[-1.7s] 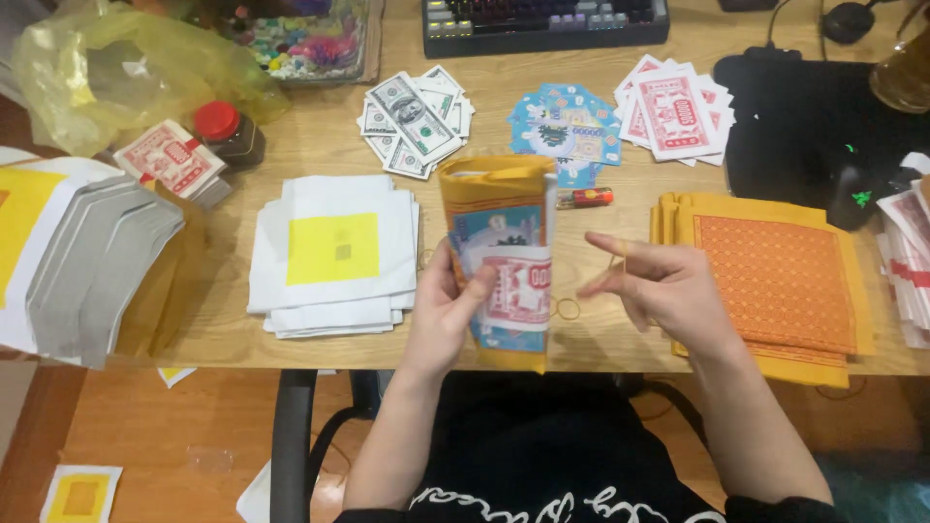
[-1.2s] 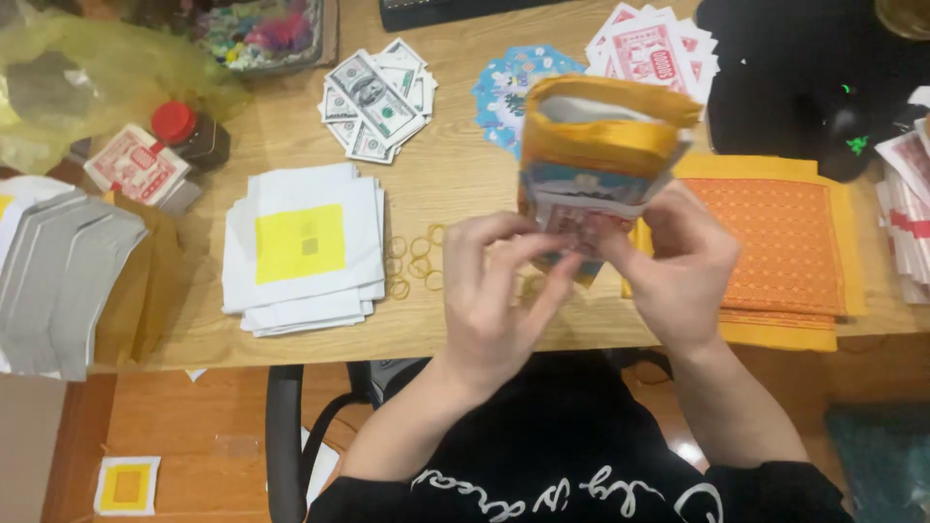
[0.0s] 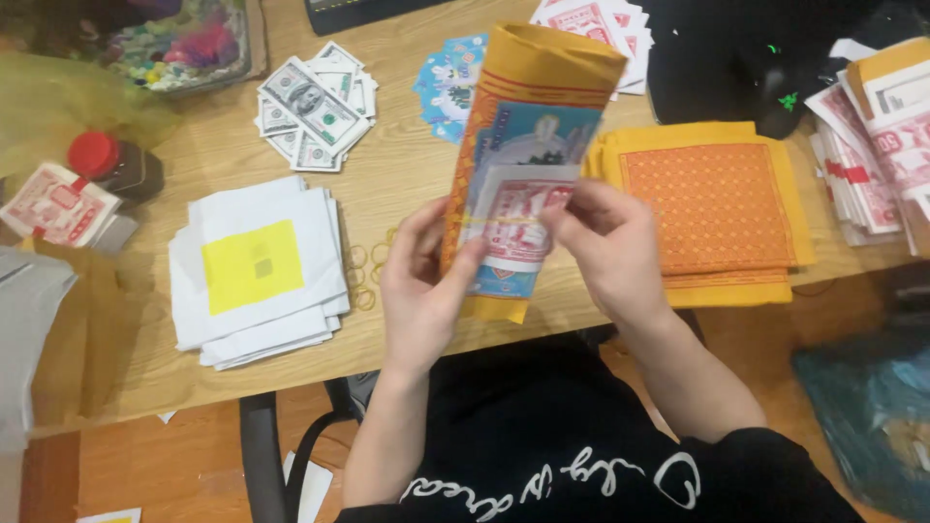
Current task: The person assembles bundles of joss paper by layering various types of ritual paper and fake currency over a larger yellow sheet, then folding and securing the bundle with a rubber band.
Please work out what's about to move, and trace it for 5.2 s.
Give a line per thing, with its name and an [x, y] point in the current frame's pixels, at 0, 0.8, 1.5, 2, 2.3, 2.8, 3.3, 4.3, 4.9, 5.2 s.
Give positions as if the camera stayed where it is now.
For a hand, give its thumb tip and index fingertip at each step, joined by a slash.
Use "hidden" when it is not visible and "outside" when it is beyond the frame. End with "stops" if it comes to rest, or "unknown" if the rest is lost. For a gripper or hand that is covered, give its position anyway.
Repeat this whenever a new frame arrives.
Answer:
folded joss paper bundle with blue and red notes: [526, 174] outside outside hidden hidden hidden hidden hidden hidden hidden
orange patterned joss paper sheets: [705, 206] [705, 206] [705, 206] [705, 206] [686, 206] [686, 174] [686, 142] [483, 176] [482, 174] [459, 231]
white joss paper sheets with yellow square: [253, 266] [253, 266] [253, 266] [253, 266] [253, 266] [243, 265] [211, 222] [482, 210] [474, 215] [493, 276]
left hand: [480, 249]/[450, 204] [427, 271]/[438, 233] [366, 306]/[381, 269] [223, 300]/[216, 277] [184, 318]/[176, 304] [261, 323]/[263, 276] [160, 233]/[160, 205] [423, 182]/[428, 182] [414, 198]/[415, 192] [402, 228]/[393, 193]
right hand: [542, 215]/[538, 193] outside [866, 118]/outside [721, 259]/[713, 203] [707, 270]/[697, 231] unknown

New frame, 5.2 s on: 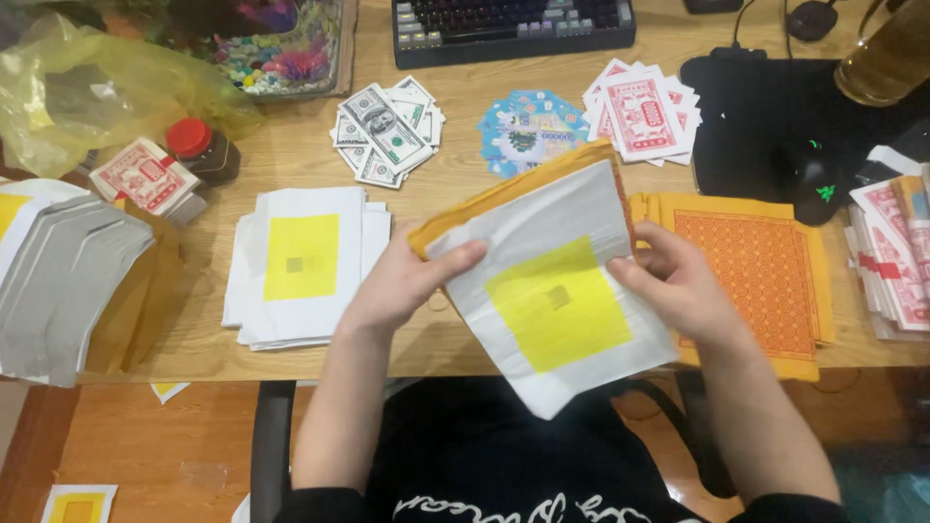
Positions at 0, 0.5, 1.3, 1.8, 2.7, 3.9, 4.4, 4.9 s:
orange patterned joss paper sheets: [530, 254] [562, 259] [566, 297] [569, 338] [382, 271] [374, 237] [316, 268] [323, 262]
white joss paper sheets with yellow square: [558, 302] [564, 288] [564, 330] [612, 345] [406, 256] hidden hidden hidden
blue joss banknote: [538, 142] [538, 142] [538, 142] [538, 142] [533, 141] [382, 228] [319, 268] [324, 268]
left hand: [487, 241]/[481, 209] [485, 266]/[491, 247] [457, 314]/[478, 290] [544, 322]/[583, 311] [371, 258]/[380, 243] [350, 241]/[350, 219] [305, 272]/[296, 258] [311, 270]/[300, 257]
right hand: [609, 266]/[605, 234] [669, 181]/[590, 198] [647, 293]/[616, 269] [618, 286]/[572, 278] [534, 137]/[538, 120] [388, 211]/[414, 216] [371, 142]/[377, 111] [363, 137]/[356, 127]

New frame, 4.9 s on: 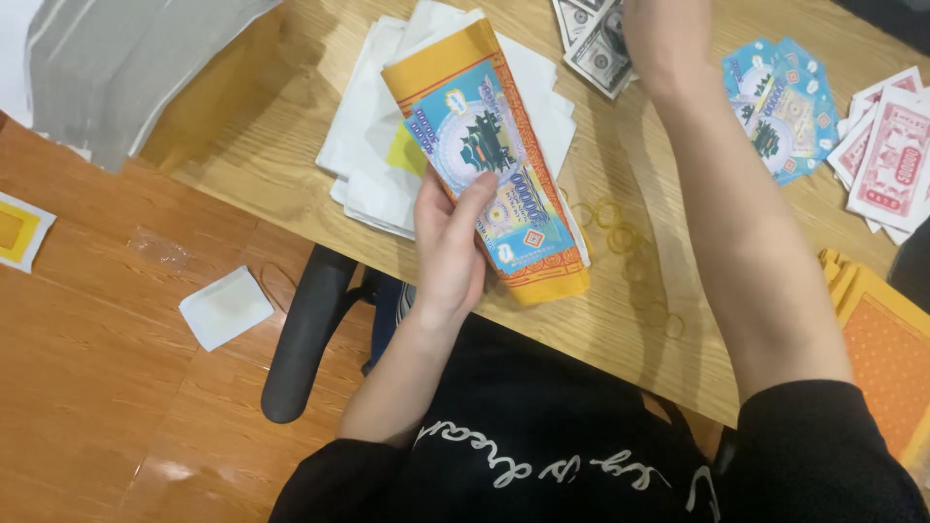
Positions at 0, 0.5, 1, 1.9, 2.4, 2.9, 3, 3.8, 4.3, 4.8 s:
orange patterned joss paper sheets: [487, 160] [529, 193] [545, 219] [676, 272] [697, 296] [668, 262] [674, 284] [524, 254] [646, 357] [614, 370]
white joss paper sheets with yellow square: hidden [510, 51] [555, 88] hidden hidden [743, 147] [736, 191] [527, 164] [723, 285] [694, 287]
blue joss banknote: [484, 167] [529, 197] [551, 230] [685, 271] [716, 302] [684, 280] [685, 307] [532, 277] [650, 373] [612, 377]
fake hundred-dollar bill: [618, 22] [591, 155] hidden hidden hidden hidden hidden hidden hidden hidden
red and white joss banknote: [898, 160] [898, 160] [898, 160] [752, 262] [745, 318] [717, 298] [686, 326] [572, 314] [650, 390] [615, 403]
yellow rubber band: [696, 335] [696, 335] [696, 335] hidden hidden hidden hidden [703, 339] [749, 371] [688, 418]
left hand: [487, 175]/[468, 142] [530, 211]/[520, 166] [563, 246]/[542, 189] [698, 272]/[690, 228] [722, 300]/[733, 246] [690, 290]/[685, 224] [687, 319]/[690, 244] [551, 283]/[553, 270] [675, 363]/[676, 341] [646, 377]/[642, 365]
right hand: [609, 6]/outside [612, 225]/[574, 195] [915, 145]/[889, 139] [801, 326]/[827, 287] [773, 391]/[742, 338] [738, 388]/[752, 333] [737, 364]/[767, 309] [703, 332]/[704, 320] [716, 364]/[727, 362] [694, 422]/[679, 432]

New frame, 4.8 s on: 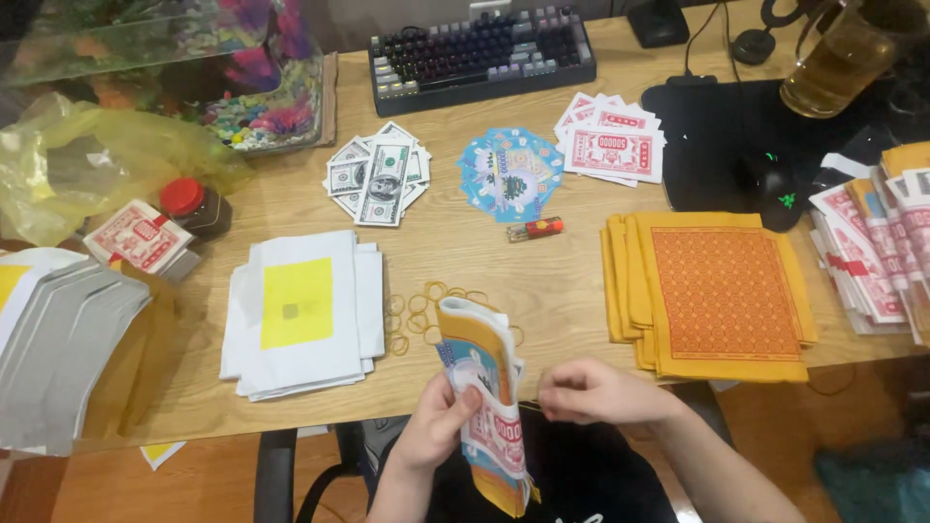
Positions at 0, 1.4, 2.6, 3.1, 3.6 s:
orange patterned joss paper sheets: [487, 404] [481, 284] [631, 306] [865, 282] outside
blue joss banknote: [480, 410] hidden [632, 303] [871, 276] outside
red and white joss banknote: [497, 429] [490, 268] [637, 317] [885, 281] outside
left hand: [477, 392]/[494, 386] [469, 384]/[489, 353] [545, 347]/[545, 304] [494, 339]/[513, 311] [491, 336]/[510, 311]
right hand: [543, 405]/[550, 421] [494, 293]/[490, 287] [687, 257]/[629, 212] unknown

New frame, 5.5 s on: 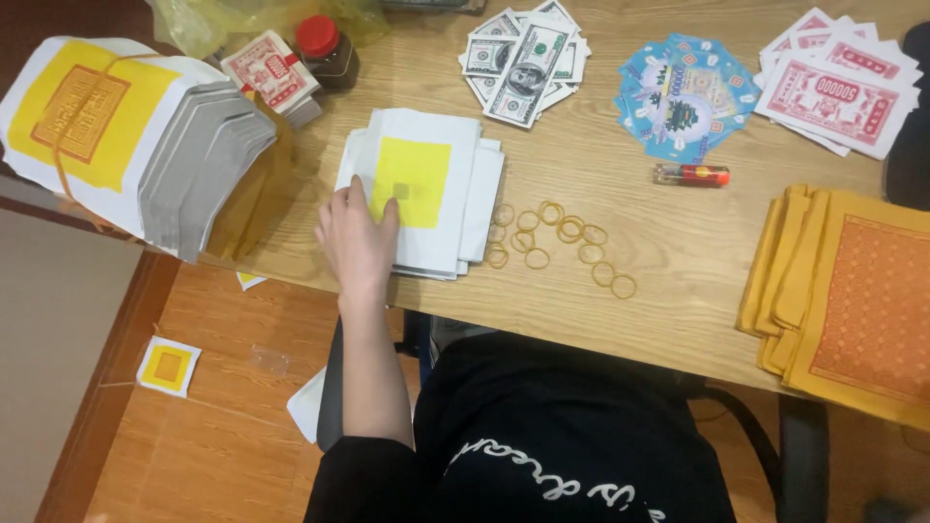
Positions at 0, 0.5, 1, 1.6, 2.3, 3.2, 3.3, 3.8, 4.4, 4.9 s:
white joss paper sheets with yellow square: [411, 183] [427, 160] [708, 255] [719, 233] [719, 251] [728, 276] [732, 274] [716, 360] [735, 394] [660, 325]
orange patterned joss paper sheets: hidden hidden [784, 219] [767, 229] [775, 232] [757, 243] [759, 237] [768, 327] [708, 370] [621, 248]
left hand: [391, 204]/[356, 180] [394, 176]/[393, 148] [636, 197]/[637, 201] [644, 186]/[649, 191] [686, 219]/[671, 206] [628, 276]/[637, 217] [628, 280]/[641, 220] [574, 286]/[643, 281] [677, 341]/[714, 337] [633, 254]/[615, 214]

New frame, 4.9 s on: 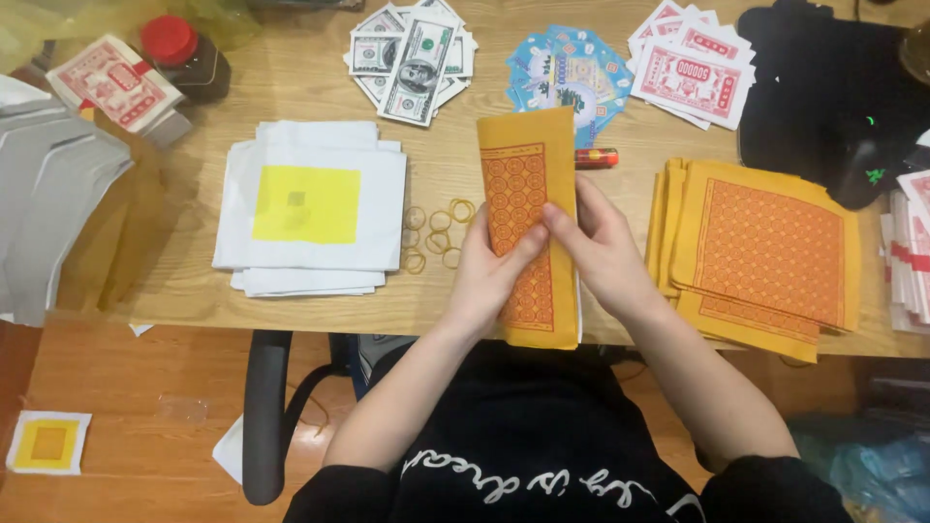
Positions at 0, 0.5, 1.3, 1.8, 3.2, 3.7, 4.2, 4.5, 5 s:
white joss paper sheets with yellow square: [578, 298] [498, 269] [474, 281] hidden hidden [400, 236] [503, 244] [469, 127] hidden
orange patterned joss paper sheets: [530, 230] [435, 236] [414, 247] [465, 249] [353, 241] [356, 222] [470, 236] [476, 240] [470, 246]
blue joss banknote: [570, 84] [566, 88] [585, 19] [457, 251] [347, 223] [342, 207] [463, 244] [479, 249] [477, 249]
fake hundred-dollar bill: [417, 68] [417, 68] [417, 68] [417, 68] [413, 85] [431, 72] [513, 222] [535, 223] [507, 192]
left hand: [545, 234]/[524, 197] [430, 236]/[431, 217] [408, 233]/[412, 218] [470, 242]/[471, 202] [340, 238]/[343, 209] [349, 223]/[346, 195] [466, 239]/[464, 203] [477, 246]/[469, 202] [466, 253]/[455, 212]
right hand: [542, 212]/[542, 163] [550, 86]/[579, 91] [599, 46]/[603, 56] [483, 265]/[456, 267] [429, 98]/[393, 55] [435, 94]/[434, 79] [494, 229]/[490, 193] [559, 213]/[520, 191] [672, 53]/[665, 49]

